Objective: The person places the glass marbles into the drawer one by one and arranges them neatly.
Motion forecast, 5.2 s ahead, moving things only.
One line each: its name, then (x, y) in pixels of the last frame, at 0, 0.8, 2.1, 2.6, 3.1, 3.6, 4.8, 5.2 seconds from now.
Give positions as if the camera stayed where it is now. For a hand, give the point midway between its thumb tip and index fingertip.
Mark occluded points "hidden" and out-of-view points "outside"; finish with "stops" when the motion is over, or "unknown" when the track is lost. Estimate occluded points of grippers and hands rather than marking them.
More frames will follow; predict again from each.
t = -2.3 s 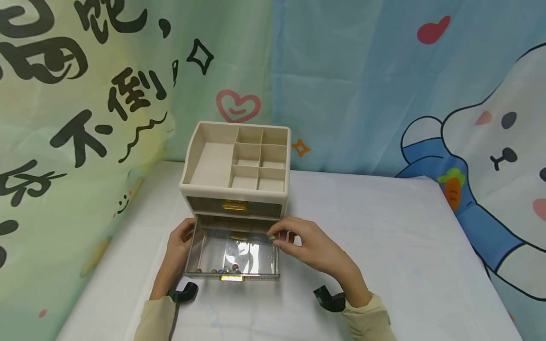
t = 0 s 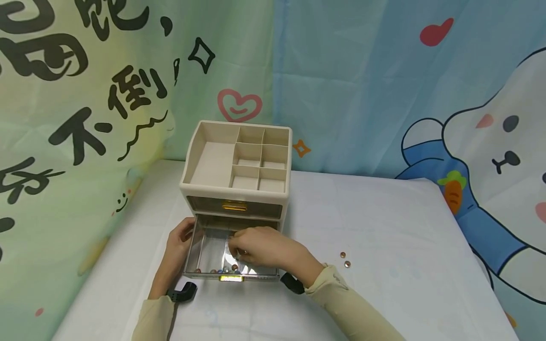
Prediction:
bluish glass marble: (236, 256) hidden (240, 273) stops
right hand: (246, 257) (249, 261) (288, 249) (314, 250) (334, 242) (349, 243) (350, 265) (349, 270)

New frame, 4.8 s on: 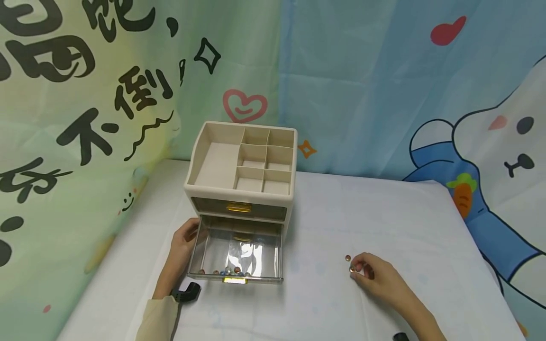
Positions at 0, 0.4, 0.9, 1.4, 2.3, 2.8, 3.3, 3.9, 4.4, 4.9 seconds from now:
reddish-brown glass marble: (352, 269) (350, 276) (334, 274) (318, 265) (287, 256) (272, 251) (256, 246) (242, 250) (241, 257) (242, 264)
right hand: (355, 269) (354, 274) (337, 272) (323, 265) (293, 257) (279, 251) (263, 246) (248, 250) (247, 257) (249, 264)

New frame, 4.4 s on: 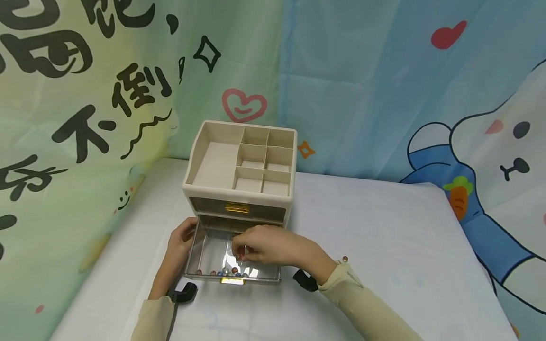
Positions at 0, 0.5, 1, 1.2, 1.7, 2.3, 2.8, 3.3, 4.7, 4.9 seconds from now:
reddish-brown glass marble: (239, 258) (240, 264) (241, 267) stops
right hand: (245, 257) (247, 265) (247, 266) (248, 266) (247, 265) (247, 261) (262, 252) (290, 248) (340, 239) (343, 241)

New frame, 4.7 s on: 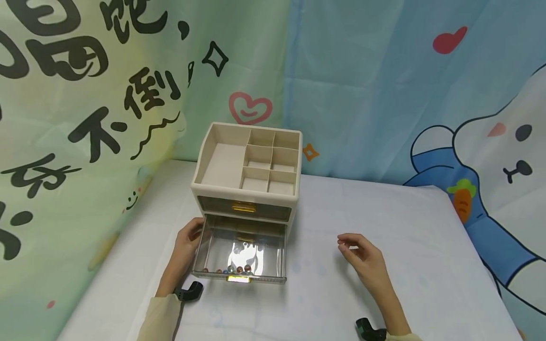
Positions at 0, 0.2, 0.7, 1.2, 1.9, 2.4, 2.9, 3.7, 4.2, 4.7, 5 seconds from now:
amber glass marble: (349, 259) (349, 259) (349, 259) (349, 259) (348, 260) (345, 259) (335, 257) (310, 243) (296, 236) (284, 238) (281, 239)
right hand: (344, 240) (347, 242) (352, 249) (350, 258) (352, 261) (349, 260) (339, 255) (315, 245) (302, 239) (290, 241) (287, 242)

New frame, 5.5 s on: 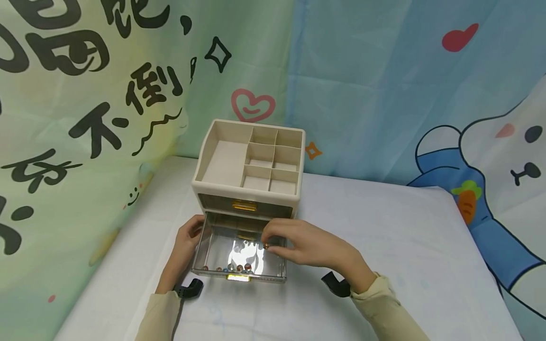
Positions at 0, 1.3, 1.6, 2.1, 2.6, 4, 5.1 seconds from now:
amber glass marble: (266, 246) (249, 257) (248, 259) (245, 259) hidden (244, 261) hidden
right hand: (273, 247) (256, 258) (257, 258) (254, 257) (246, 257) (251, 293) (254, 273)

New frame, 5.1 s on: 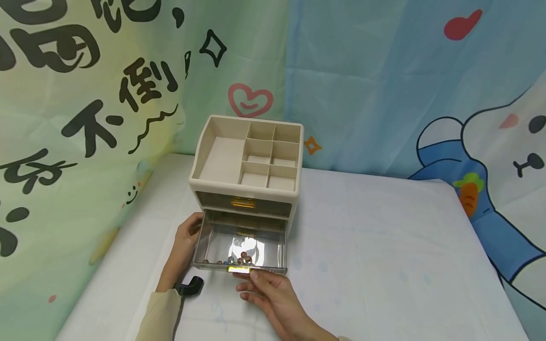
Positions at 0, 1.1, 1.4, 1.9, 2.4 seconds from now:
clear plastic drawer with gold handle: (242, 246) (244, 229) (244, 225) (244, 222) (244, 220)
right hand: (254, 271) (254, 244) (256, 237) (257, 229) (257, 222)

